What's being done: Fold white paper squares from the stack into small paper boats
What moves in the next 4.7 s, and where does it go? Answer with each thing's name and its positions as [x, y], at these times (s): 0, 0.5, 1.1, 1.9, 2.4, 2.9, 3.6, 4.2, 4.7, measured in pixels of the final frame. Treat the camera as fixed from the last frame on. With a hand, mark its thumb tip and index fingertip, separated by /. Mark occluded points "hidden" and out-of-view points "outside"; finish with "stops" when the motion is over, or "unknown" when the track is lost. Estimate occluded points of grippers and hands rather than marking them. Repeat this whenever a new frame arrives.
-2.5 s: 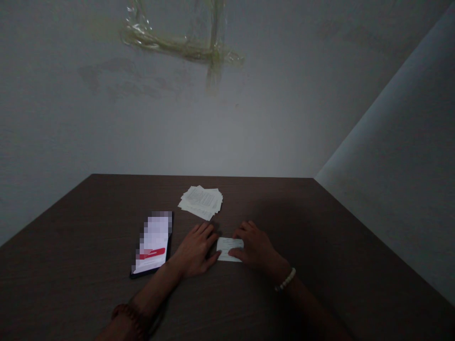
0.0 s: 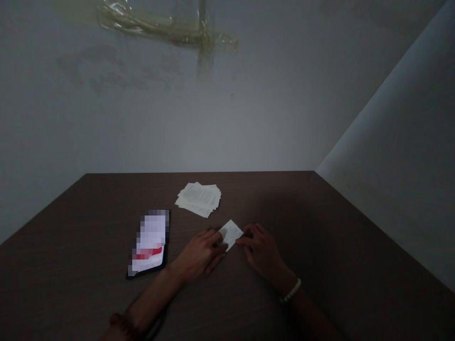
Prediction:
white printed paper square: [229, 235] [228, 235] [228, 235] [226, 244] stops
left hand: [225, 254]/[229, 251] [225, 257]/[231, 248] [221, 247]/[225, 246] [219, 246]/[226, 230] [218, 246]/[226, 230] [219, 245]/[225, 224] [224, 255]/[230, 241] [224, 253]/[227, 249] [224, 253]/[226, 254]
right hand: [246, 244]/[236, 243] [249, 235]/[243, 231] [238, 235]/[238, 228] [237, 241]/[234, 227] [237, 241]/[235, 228] [236, 240]/[236, 233] [239, 238]/[234, 242] [234, 243]/[231, 239] [236, 248]/[232, 242]

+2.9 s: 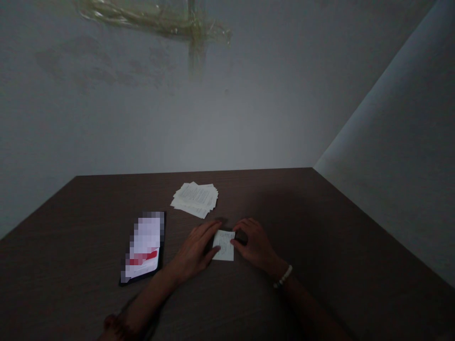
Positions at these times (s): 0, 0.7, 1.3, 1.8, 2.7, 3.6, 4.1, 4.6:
left hand: [216, 246]/[221, 224] [221, 256]/[227, 242] [222, 255]/[225, 250] [221, 254]/[224, 256] [217, 245]/[222, 247] [222, 241]/[221, 247] stops
right hand: [233, 241]/[233, 233] [236, 238]/[231, 242] [232, 244]/[228, 240] [234, 248]/[230, 243] [233, 247]/[231, 243] [229, 241]/[229, 236] [230, 238]/[229, 242] [231, 238]/[229, 242]

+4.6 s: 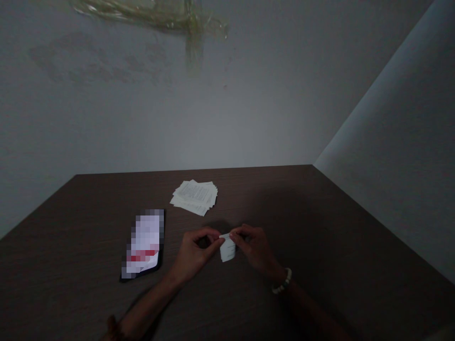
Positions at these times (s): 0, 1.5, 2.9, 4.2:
left hand: [223, 240]/[221, 242] [223, 241]/[222, 244] [225, 244]/[224, 252] [214, 242]/[216, 243]
right hand: [231, 235]/[228, 239] [231, 238]/[232, 243] [228, 244]/[229, 246] [227, 241]/[227, 244]

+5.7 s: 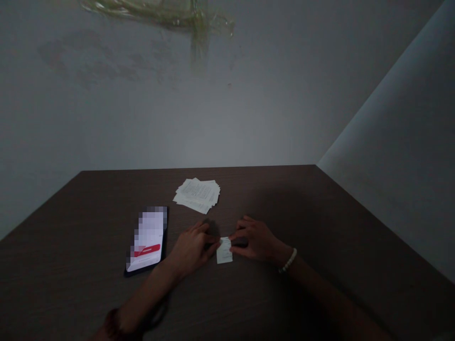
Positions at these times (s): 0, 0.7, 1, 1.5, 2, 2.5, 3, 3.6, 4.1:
white printed paper square: [224, 250] [224, 250] [224, 250] [225, 250] [224, 249] [224, 248] [227, 243] [226, 242] [227, 239]
left hand: [219, 243]/[218, 247] [219, 262]/[219, 240] [219, 263]/[220, 240] [221, 259]/[219, 241] [219, 255]/[220, 239] [216, 251]/[219, 237] [221, 237]/[220, 245] [222, 236]/[223, 242] [220, 239]/[223, 243]
right hand: [231, 252]/[230, 242] [232, 263]/[230, 240] [232, 262]/[226, 239] [231, 260]/[226, 239] [225, 250]/[227, 239] [226, 250]/[229, 237] [229, 239]/[231, 239] [227, 241]/[230, 244] [234, 236]/[234, 239]

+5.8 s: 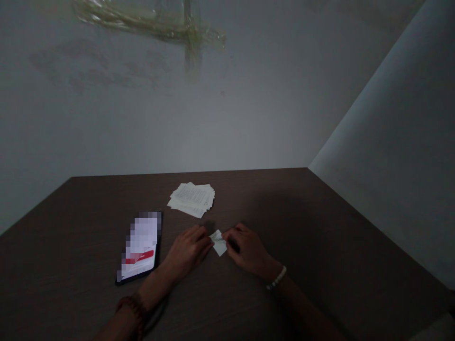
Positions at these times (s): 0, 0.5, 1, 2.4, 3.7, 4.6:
left hand: [211, 243]/[209, 246] [212, 248]/[215, 250] [213, 250]/[220, 246] [212, 258]/[221, 249] [209, 256]/[218, 253] [211, 244]/[219, 237]
right hand: [229, 245]/[224, 241] [235, 239]/[229, 234] [233, 237]/[232, 230] [230, 247]/[224, 240] [229, 251]/[225, 239] [226, 246]/[223, 243]

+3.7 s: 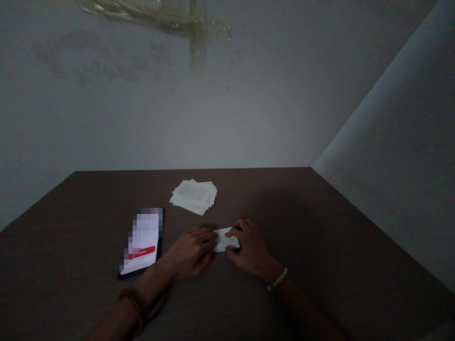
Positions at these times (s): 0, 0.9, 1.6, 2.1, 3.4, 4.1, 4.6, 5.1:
left hand: [210, 253]/[219, 251] [212, 241]/[220, 235] [211, 237]/[218, 225] [211, 240]/[218, 224] [210, 242]/[215, 238] [215, 240]/[213, 239] [216, 241]/[214, 239] [211, 240]/[215, 238]
right hand: [230, 249]/[227, 237] [227, 243]/[224, 240] [227, 242]/[228, 241] [229, 236]/[231, 239] [225, 247]/[215, 247] [239, 241]/[230, 244] [234, 245]/[222, 246] [237, 246]/[228, 246]

